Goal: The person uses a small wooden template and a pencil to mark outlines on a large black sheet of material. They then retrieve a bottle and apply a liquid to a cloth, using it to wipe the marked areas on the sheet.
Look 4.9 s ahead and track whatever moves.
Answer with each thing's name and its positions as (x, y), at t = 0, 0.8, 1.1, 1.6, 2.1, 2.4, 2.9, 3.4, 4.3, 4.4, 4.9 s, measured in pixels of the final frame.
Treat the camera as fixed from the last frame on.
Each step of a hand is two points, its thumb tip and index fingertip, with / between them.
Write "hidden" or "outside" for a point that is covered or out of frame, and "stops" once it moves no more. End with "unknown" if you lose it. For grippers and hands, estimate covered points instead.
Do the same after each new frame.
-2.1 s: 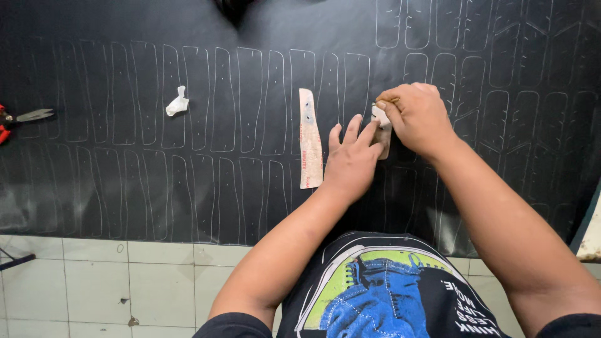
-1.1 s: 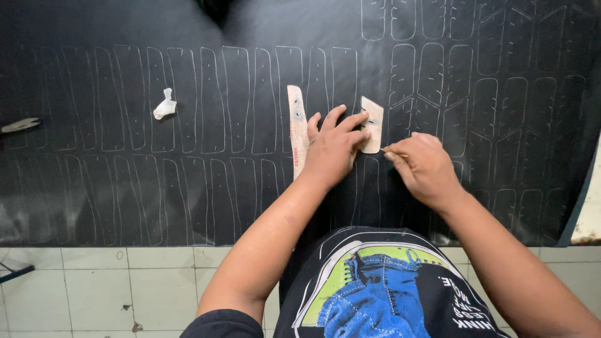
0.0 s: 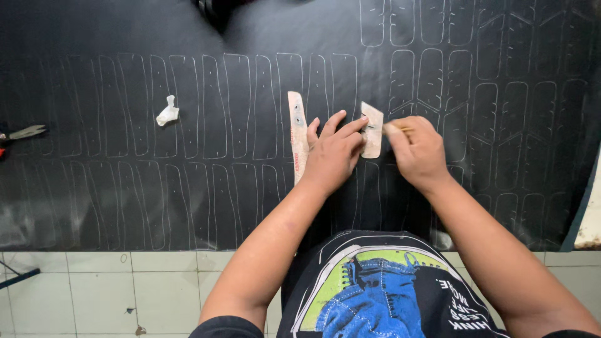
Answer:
small notched wooden template: (372, 130) (370, 125) (372, 109) (374, 78) (372, 79) (371, 78) (373, 79) (372, 80) (373, 79) (374, 78) (371, 71)
thin yellow pencil: (399, 129) (385, 124) (387, 108) (399, 89) (398, 93) (397, 94) (397, 99) (396, 99) (394, 101) (394, 100) (384, 85)
left hand: (359, 148)/(360, 143) (355, 137)/(363, 129) (359, 103)/(368, 99) (360, 99)/(362, 72) unknown
right hand: (393, 128)/(391, 128) (384, 128)/(383, 115) (380, 119)/(385, 110) (387, 93)/(387, 87) (390, 101)/(384, 85) (389, 102)/(382, 85) (384, 108)/(384, 86) (388, 105)/(383, 87) (384, 109)/(382, 87) (385, 109)/(384, 87) (368, 80)/(370, 84)

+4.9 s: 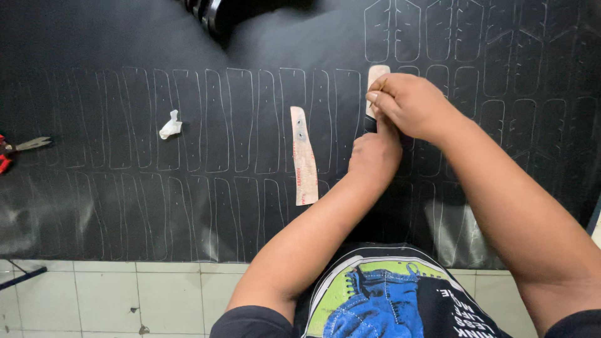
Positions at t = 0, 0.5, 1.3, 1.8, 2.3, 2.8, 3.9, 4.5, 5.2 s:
small notched wooden template: (376, 83) (375, 86) (376, 91) (379, 88) (380, 92) (380, 92) (379, 89) (379, 93) (323, 89)
thin yellow pencil: (389, 98) (377, 82) hidden hidden (398, 81) (398, 97) (389, 113) (410, 96) (443, 136)
long tapered template: (303, 156) (303, 156) (303, 156) (303, 156) (303, 156) (303, 156) (303, 156) (303, 156) (322, 215)
left hand: (391, 134)/(370, 103) (393, 134)/(370, 105) (383, 136)/(382, 107) (379, 133)/(381, 107) (370, 119)/(381, 109) (369, 111)/(372, 109) (365, 109)/(370, 107) (364, 111)/(374, 103) (328, 141)/(322, 112)
right hand: (373, 95)/(375, 99) (367, 90)/(370, 90) (371, 63)/(372, 62) (390, 58)/(393, 55) (394, 82)/(396, 80) (396, 101)/(397, 98) (380, 114)/(378, 111) (399, 97)/(396, 96) (443, 142)/(447, 126)

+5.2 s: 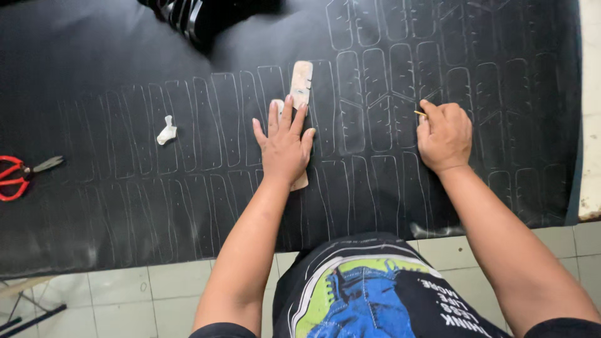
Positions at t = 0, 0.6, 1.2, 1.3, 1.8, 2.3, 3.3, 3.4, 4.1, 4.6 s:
thin yellow pencil: (421, 114) (420, 110) (435, 125) (458, 136) (475, 149) stops
long tapered template: (300, 181) (305, 185) (319, 191) stops
right hand: (422, 119)/(422, 103) (422, 117)/(422, 101) (440, 128)/(440, 115) (463, 140)/(463, 126) (483, 155)/(486, 137) stops

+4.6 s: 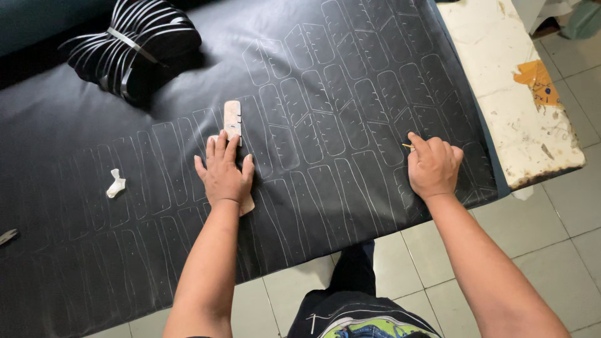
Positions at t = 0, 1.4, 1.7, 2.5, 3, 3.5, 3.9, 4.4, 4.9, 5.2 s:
thin yellow pencil: (408, 146) (407, 146) (408, 147) (405, 159) (443, 184) (491, 192) (506, 206) (525, 224) (574, 258) outside
long tapered template: (247, 205) (247, 206) (247, 206) (244, 206) (241, 205) (241, 207) (240, 211) (232, 176) stops
large black sheet: (264, 160) (264, 160) (264, 160) (264, 160) (264, 160) (272, 144) (269, 142) (277, 147) (284, 209) (283, 235)
left hand: (250, 159)/(236, 136) (251, 159)/(237, 137) (250, 159)/(236, 137) (247, 159)/(234, 137) (248, 158)/(233, 135) (247, 156)/(233, 132) (245, 157)/(235, 139) (299, 180)/(284, 158) (365, 286)/(347, 268) outside/(349, 323)
right hand: (414, 149)/(409, 135) (414, 149)/(409, 135) (414, 150)/(408, 136) (404, 158)/(402, 141) (438, 183)/(431, 167) (485, 197)/(475, 172) (481, 216)/(494, 208) (479, 217)/(474, 212) (489, 224)/(492, 216) (500, 229)/(503, 218)

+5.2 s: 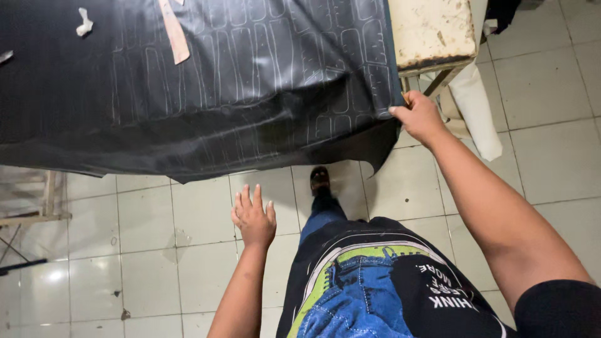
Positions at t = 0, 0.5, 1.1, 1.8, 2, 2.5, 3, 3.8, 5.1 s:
thin yellow pencil: (406, 98) (406, 102) (403, 102) (311, 66) (288, 57) (238, 37) (231, 55) stops
large black sheet: (202, 80) (202, 104) (204, 110) (164, 40) stops
left hand: (272, 202)/(257, 183) (270, 223)/(257, 204) (264, 245)/(250, 229) (219, 119)/(207, 99) (205, 112)/(195, 92) (196, 117)/(190, 101) (198, 122)/(191, 107) (209, 99)/(198, 81) (106, 28)/(105, 27)
right hand: (384, 102)/(394, 98) (385, 98)/(395, 97) (383, 100)/(396, 95) (314, 111)/(314, 114) (279, 98)/(282, 100) (239, 40)/(238, 33) (206, 15)/outside (230, 65)/(222, 42) (166, 78)/(169, 72)

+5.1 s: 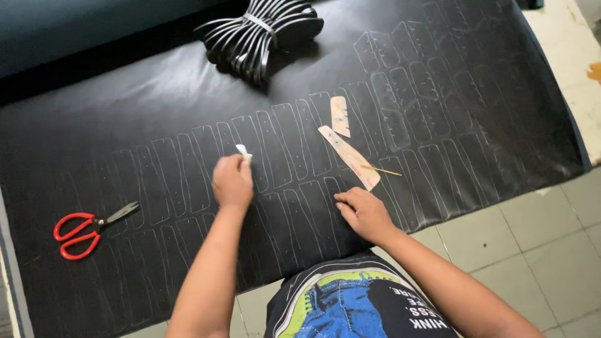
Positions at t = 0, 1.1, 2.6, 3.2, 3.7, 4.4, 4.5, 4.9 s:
thin yellow pencil: (381, 170) (357, 184) hidden hidden hidden hidden hidden hidden
crumpled white cloth: (244, 153) (259, 289) outside outside (9, 317) outside outside outside
left hand: (247, 158)/(244, 156) (260, 287)/(261, 283) outside outside outside outside outside outside
right hand: (339, 206)/(337, 198) (360, 191)/(369, 193) outside outside (22, 305)/(48, 292) (2, 245)/(19, 237) outside/(9, 207) (8, 122)/(24, 119)

